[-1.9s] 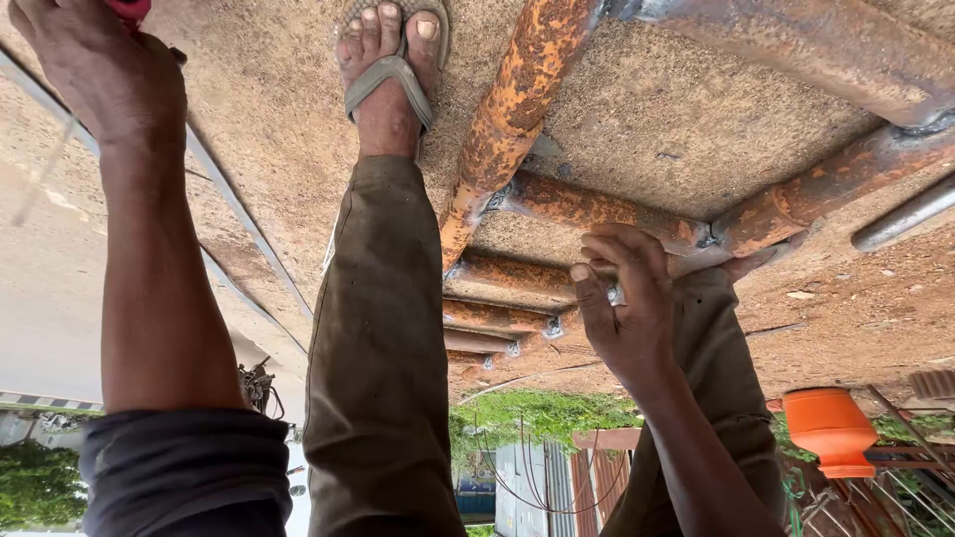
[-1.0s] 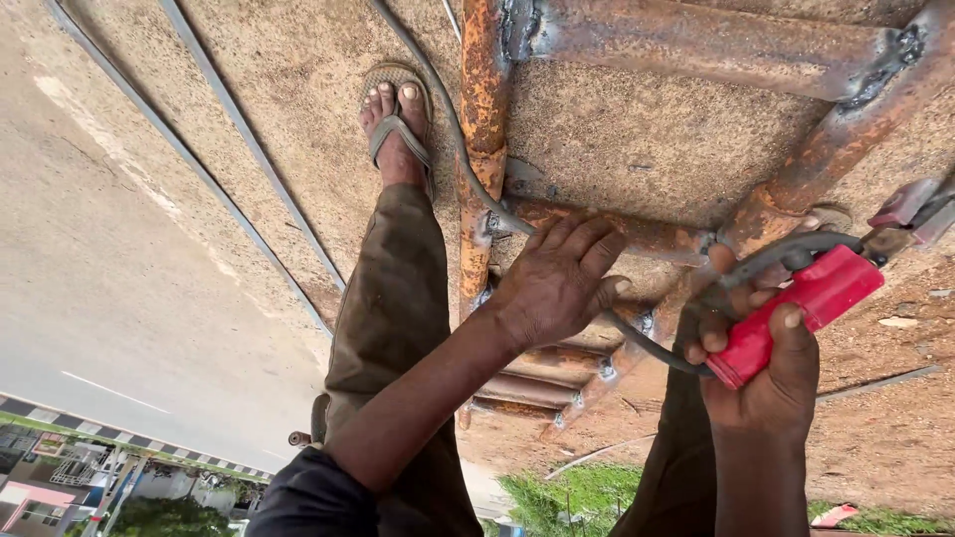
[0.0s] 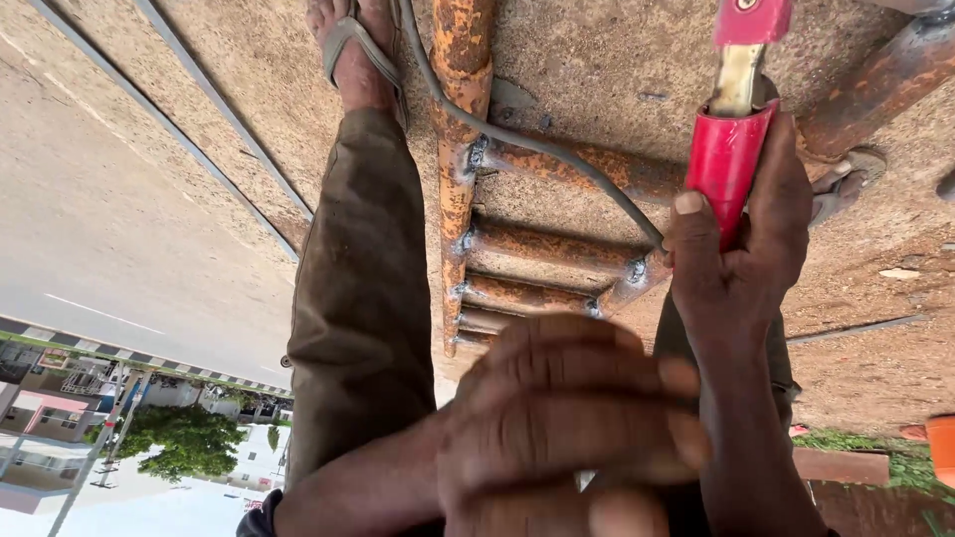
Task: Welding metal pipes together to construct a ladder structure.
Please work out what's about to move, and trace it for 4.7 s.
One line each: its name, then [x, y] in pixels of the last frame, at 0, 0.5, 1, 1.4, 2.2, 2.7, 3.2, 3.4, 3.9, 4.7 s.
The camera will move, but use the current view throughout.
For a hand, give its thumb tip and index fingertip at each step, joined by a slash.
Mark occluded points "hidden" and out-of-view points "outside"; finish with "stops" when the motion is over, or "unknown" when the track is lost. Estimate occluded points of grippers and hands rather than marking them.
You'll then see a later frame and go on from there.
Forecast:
red welding electrode holder with rod and cable: [731, 131] [695, 108] [732, 95] [718, 98] [729, 87] [714, 98] [731, 82] [738, 81] [760, 75] [751, 86]
left hand: [580, 455]/[637, 291] [633, 217]/[636, 152] [654, 238]/[655, 159] [662, 235]/[657, 152] [634, 191]/[626, 147] [652, 204]/[638, 142] [675, 219]/[678, 135] [680, 227]/[683, 141] [690, 231]/[702, 135] [697, 235]/[701, 141]
right hand: [696, 204]/[780, 130] [647, 176]/[750, 111] [688, 163]/[767, 89] [692, 165]/[760, 98] [704, 153]/[758, 77] [692, 173]/[755, 90] [704, 153]/[759, 79] [713, 153]/[768, 74] [728, 149]/[781, 73] [732, 152]/[784, 72]

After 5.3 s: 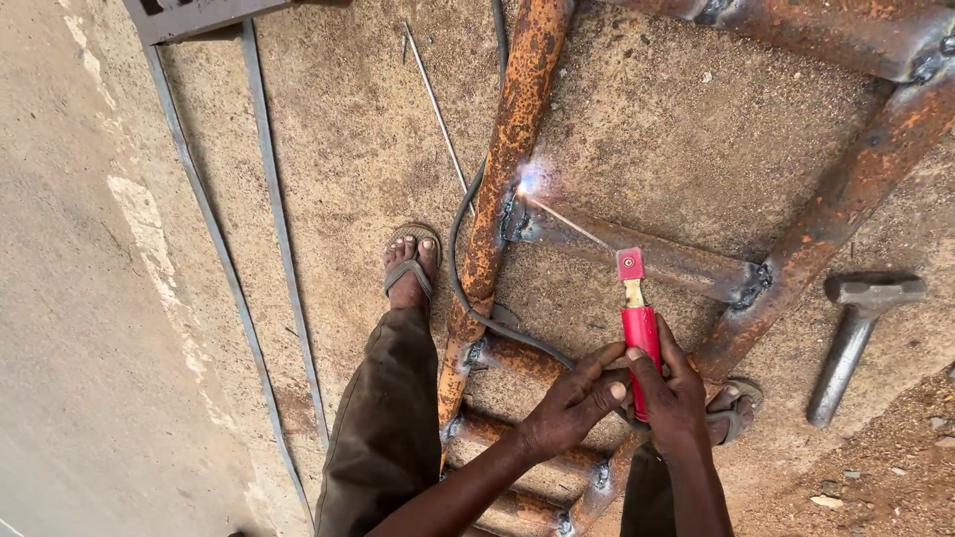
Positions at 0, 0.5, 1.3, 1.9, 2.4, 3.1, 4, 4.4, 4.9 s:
red welding electrode holder with rod and cable: [637, 318] [636, 316] [632, 316] [635, 313] [630, 313] [568, 337] [575, 334] [569, 337] [567, 337]
left hand: [620, 387]/[621, 345] [618, 385]/[617, 343] [615, 386]/[615, 342] [615, 388]/[615, 342] [613, 387]/[617, 342] [554, 366]/[552, 330] stops
right hand: [635, 354]/[656, 318] [633, 351]/[652, 314] [629, 348]/[650, 311] [632, 346]/[651, 309] [626, 348]/[646, 310] [562, 375]/[594, 335] stops

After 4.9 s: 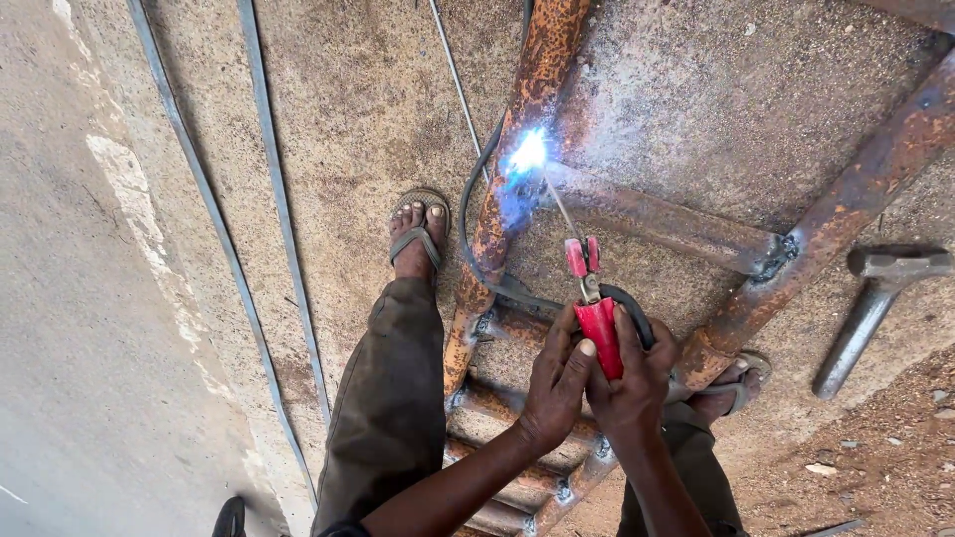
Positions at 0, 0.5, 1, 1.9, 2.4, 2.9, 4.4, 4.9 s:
red welding electrode holder with rod and cable: [594, 310] [595, 309] [593, 307] [591, 307] [590, 305] [591, 305] [633, 283] [631, 286]
left hand: [589, 342]/[578, 299] [589, 342]/[575, 299] [588, 343]/[573, 302] [588, 340]/[575, 299] [586, 339]/[569, 302] [588, 340]/[569, 302] [621, 362]/[608, 313] [622, 367]/[607, 318]
right hand: [587, 350]/[625, 310] [586, 350]/[623, 309] [585, 345]/[622, 307] [586, 345]/[620, 306] [583, 347]/[619, 305] [583, 345]/[619, 304] [624, 319]/[652, 279] [622, 323]/[651, 283]

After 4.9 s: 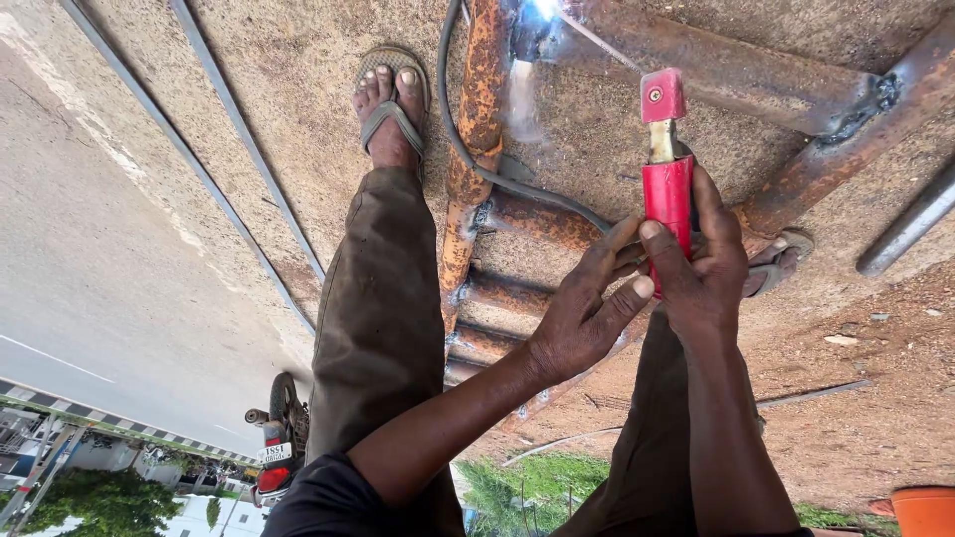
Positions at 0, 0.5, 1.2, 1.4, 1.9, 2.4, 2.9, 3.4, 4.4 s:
right hand: [651, 224]/[694, 168] [655, 223]/[706, 175] [661, 222]/[701, 164] [668, 213]/[723, 162] [655, 212]/[700, 162] [652, 213]/[699, 158] [658, 228]/[700, 176] [645, 223]/[690, 166] [636, 226]/[695, 174]

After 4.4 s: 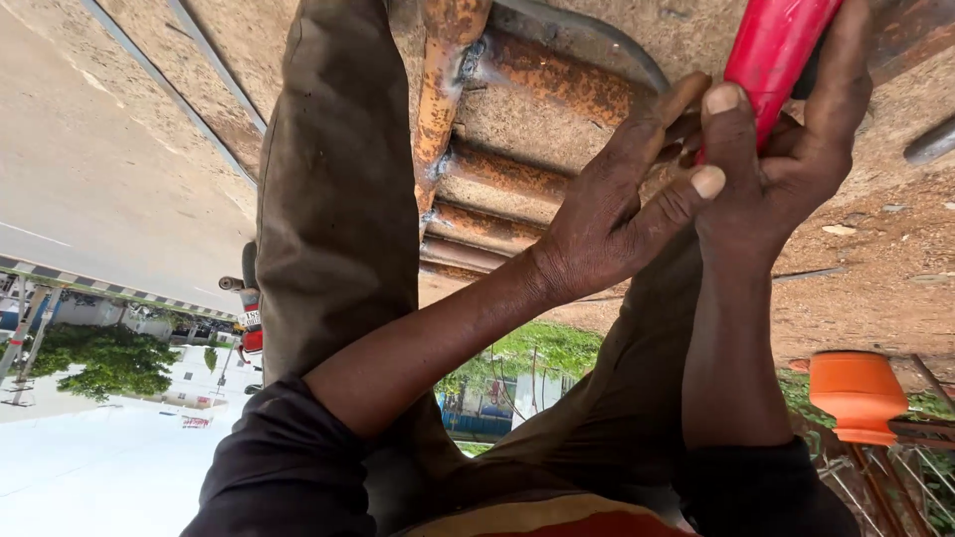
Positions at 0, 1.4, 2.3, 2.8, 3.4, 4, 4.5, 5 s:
red welding electrode holder with rod and cable: [782, 33] outside [729, 11] [751, 35] [709, 35] [696, 25] [692, 26] [728, 65]
left hand: [708, 183]/[681, 88] [702, 176]/[690, 77] [699, 173]/[673, 68] [693, 182]/[666, 96] [673, 172]/[652, 98] [664, 169]/[655, 95] [655, 172]/[647, 96] [661, 219]/[635, 157]
right hand: [717, 91]/[834, 1] [689, 90]/[799, 8] [684, 96]/[783, 26] [691, 113]/[802, 48] [661, 110]/[757, 58] [650, 104]/[744, 42] [652, 104]/[743, 43] [685, 124]/[794, 57]

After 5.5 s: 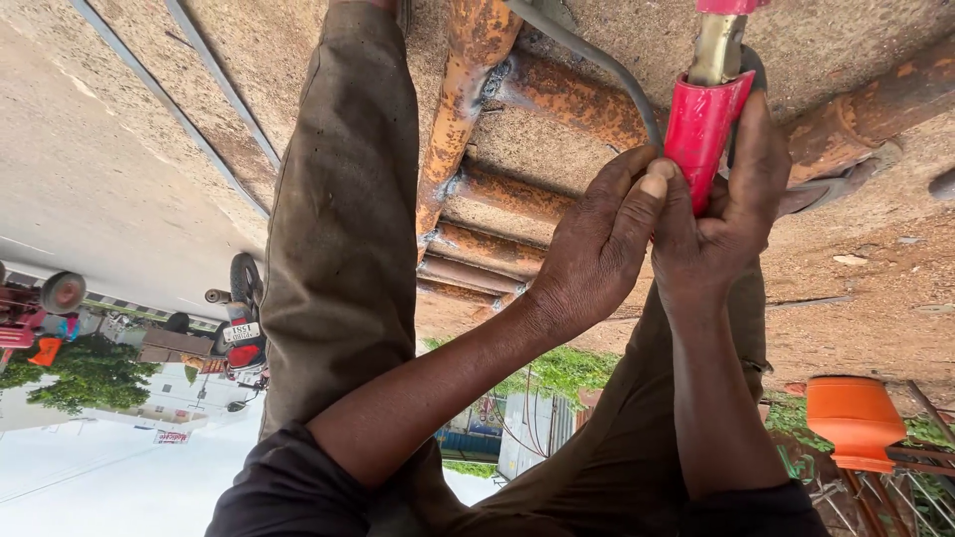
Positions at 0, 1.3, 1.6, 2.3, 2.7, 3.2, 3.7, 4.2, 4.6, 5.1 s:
red welding electrode holder with rod and cable: [707, 101] [689, 94] [693, 101] [698, 107] [701, 104] [709, 101] [710, 96] [739, 96] [720, 90] [713, 91]
left hand: [656, 179]/[652, 146] [651, 183]/[656, 154] [654, 181]/[652, 151] [660, 193]/[662, 160] [662, 196]/[660, 162] [668, 195]/[661, 154] [669, 194]/[657, 152] [672, 199]/[663, 155] stops
right hand: [662, 164]/[758, 114] [640, 169]/[736, 102] [644, 171]/[734, 106] [652, 172]/[736, 121] [657, 164]/[733, 111] [663, 165]/[738, 102] [668, 160]/[740, 96] [688, 169]/[760, 123] [676, 154]/[754, 106] [669, 153]/[744, 98]

